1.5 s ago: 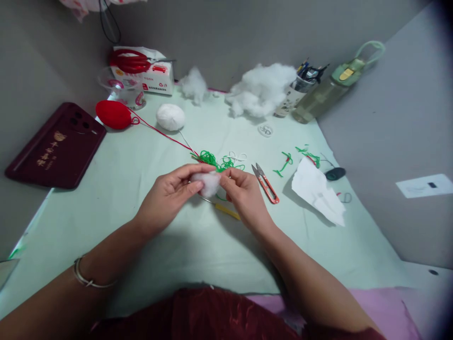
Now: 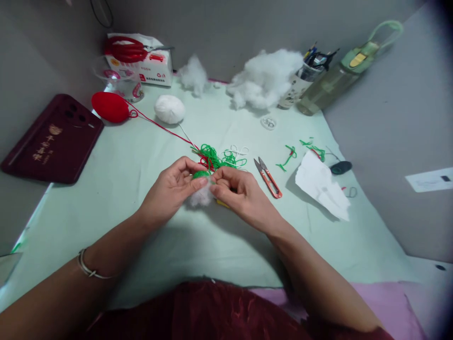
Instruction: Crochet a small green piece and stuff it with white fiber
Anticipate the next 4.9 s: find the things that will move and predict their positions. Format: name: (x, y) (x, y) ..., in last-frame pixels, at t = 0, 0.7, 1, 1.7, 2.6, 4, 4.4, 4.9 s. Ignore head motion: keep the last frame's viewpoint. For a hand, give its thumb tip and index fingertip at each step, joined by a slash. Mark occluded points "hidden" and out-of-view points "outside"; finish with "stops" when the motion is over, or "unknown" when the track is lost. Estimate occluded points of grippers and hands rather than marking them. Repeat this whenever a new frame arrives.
small tuft of white fiber: (202, 194) (211, 188) (203, 194) (204, 194) (203, 196) (207, 188) (208, 189) (207, 183)
left hand: (210, 181)/(203, 174) (211, 177)/(211, 169) (211, 179)/(203, 174) (210, 180)/(203, 175) (211, 180)/(201, 177) (214, 184)/(205, 179) (211, 180)/(202, 174) (212, 177)/(207, 169)
right hand: (209, 188)/(215, 193) (214, 179)/(221, 187) (207, 186)/(213, 195) (211, 185)/(216, 196) (209, 189)/(213, 197) (213, 181)/(218, 194) (206, 179)/(219, 193) (207, 176)/(215, 192)

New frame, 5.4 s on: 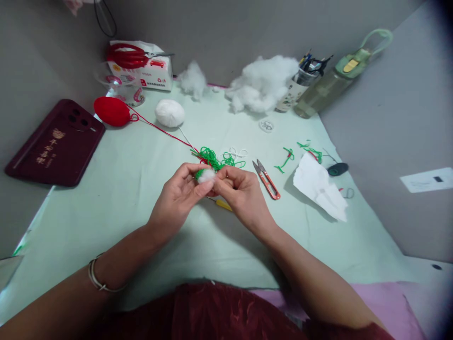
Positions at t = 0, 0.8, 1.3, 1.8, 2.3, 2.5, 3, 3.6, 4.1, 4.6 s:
small tuft of white fiber: (207, 177) (204, 183) (208, 184) (202, 186) (202, 183) (207, 185) (205, 185) (203, 181) (205, 181) (200, 181)
left hand: (210, 178)/(208, 172) (207, 174)/(209, 171) (211, 176)/(213, 168) (206, 173)/(211, 174) (204, 179)/(211, 170) (205, 181)/(212, 171) (209, 179)/(204, 176) (201, 168)/(205, 174) (207, 176)/(206, 172) (205, 174)/(203, 169)
right hand: (201, 176)/(216, 192) (201, 181)/(212, 195) (207, 181)/(216, 196) (200, 184)/(207, 200) (207, 177)/(215, 196) (212, 167)/(217, 195) (202, 178)/(212, 196) (205, 181)/(216, 196) (206, 178)/(216, 195) (204, 189)/(201, 196)

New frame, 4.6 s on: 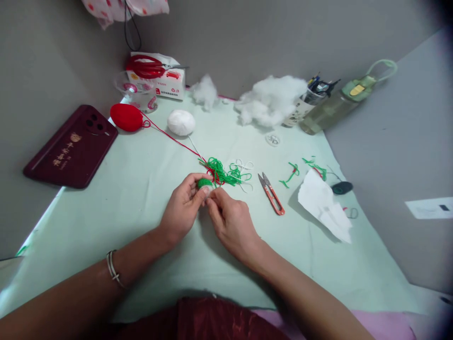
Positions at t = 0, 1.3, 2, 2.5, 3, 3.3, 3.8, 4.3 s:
small tuft of white fiber: (207, 193) (200, 187) (203, 192) (206, 193) (203, 193) (200, 192) (196, 185) (197, 188)
yellow-handled crochet hook: hidden (227, 229) (239, 227) (238, 229) (217, 235) (240, 229) (237, 234) (242, 226)
left hand: (213, 186)/(211, 180) (204, 181)/(205, 174) (207, 185)/(208, 176) (208, 188)/(209, 184) (203, 188)/(212, 189) (199, 183)/(207, 182) (199, 176)/(204, 178) (199, 180)/(204, 178)
right hand: (211, 200)/(207, 207) (214, 209)/(215, 213) (213, 200)/(207, 209) (214, 198)/(206, 207) (203, 218)/(198, 221) (215, 201)/(204, 208) (212, 211)/(197, 220) (213, 199)/(202, 206)

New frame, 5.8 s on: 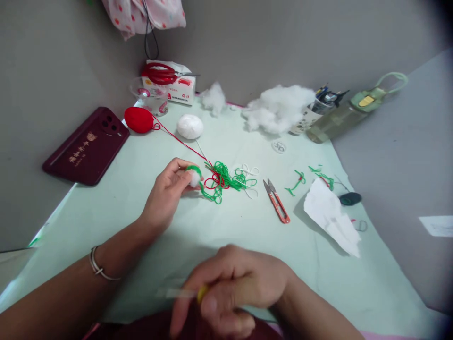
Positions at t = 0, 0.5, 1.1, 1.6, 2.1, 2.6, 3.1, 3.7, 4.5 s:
small green crocheted piece: (195, 174) (211, 188) (215, 192) (214, 192) (212, 196) (219, 195) (215, 191) (210, 181) (212, 188)
small tuft of white fiber: (194, 178) (213, 197) (216, 203) (217, 198) (218, 198) (220, 198) (222, 198) (213, 190) (214, 197)
yellow-handled crochet hook: (205, 294) (231, 203) (241, 204) (238, 207) (234, 215) (239, 206) (240, 206) (238, 201) (244, 233)
left hand: (198, 171)/(197, 172) (212, 189)/(214, 186) (221, 195)/(219, 191) (220, 192)/(222, 190) (219, 197)/(218, 195) (219, 190)/(226, 193) (222, 194)/(217, 188) (216, 185)/(215, 176) (217, 195)/(218, 181)
right hand: (206, 278)/(185, 296) (214, 198)/(221, 212) (217, 199)/(223, 213) (213, 201)/(223, 214) (215, 209)/(221, 221) (217, 199)/(224, 215) (217, 195)/(225, 213) (234, 191)/(221, 191) (221, 202)/(210, 217)

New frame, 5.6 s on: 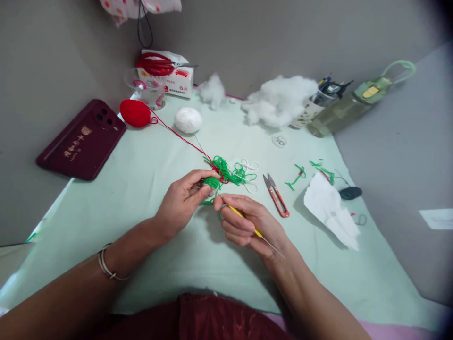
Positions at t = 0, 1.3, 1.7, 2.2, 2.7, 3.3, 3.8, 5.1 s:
small green crocheted piece: (212, 183) (216, 193) (206, 179) (214, 180) (210, 180) (216, 186) (214, 190) (219, 190)
yellow-handled crochet hook: (246, 223) (230, 230) (243, 242) (205, 247) stops
left hand: (215, 184)/(218, 177) (218, 195)/(219, 192) (203, 181)/(215, 172) (217, 184)/(219, 174) (216, 182)/(205, 175) (223, 189)/(212, 183) (221, 193)/(206, 187) (223, 190)/(226, 186)
right hand: (220, 202)/(215, 214) (216, 205)/(217, 222) (208, 218)/(202, 242) (211, 199)/(211, 187) (237, 184)/(240, 199) (219, 189)/(228, 206) (222, 197)/(225, 211) (219, 196)/(231, 211)

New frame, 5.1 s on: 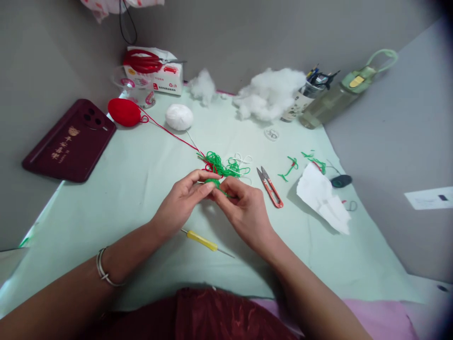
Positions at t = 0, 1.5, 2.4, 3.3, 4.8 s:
small green crocheted piece: (212, 184) (210, 186) (210, 188) (219, 196) (205, 178)
left hand: (216, 183)/(219, 180) (217, 188)/(214, 184) (216, 194)/(212, 185) (217, 202)/(222, 199) (206, 183)/(214, 179)
right hand: (213, 190)/(224, 204) (213, 194)/(222, 205) (214, 188)/(223, 200) (229, 188)/(233, 198) (241, 185)/(241, 194)

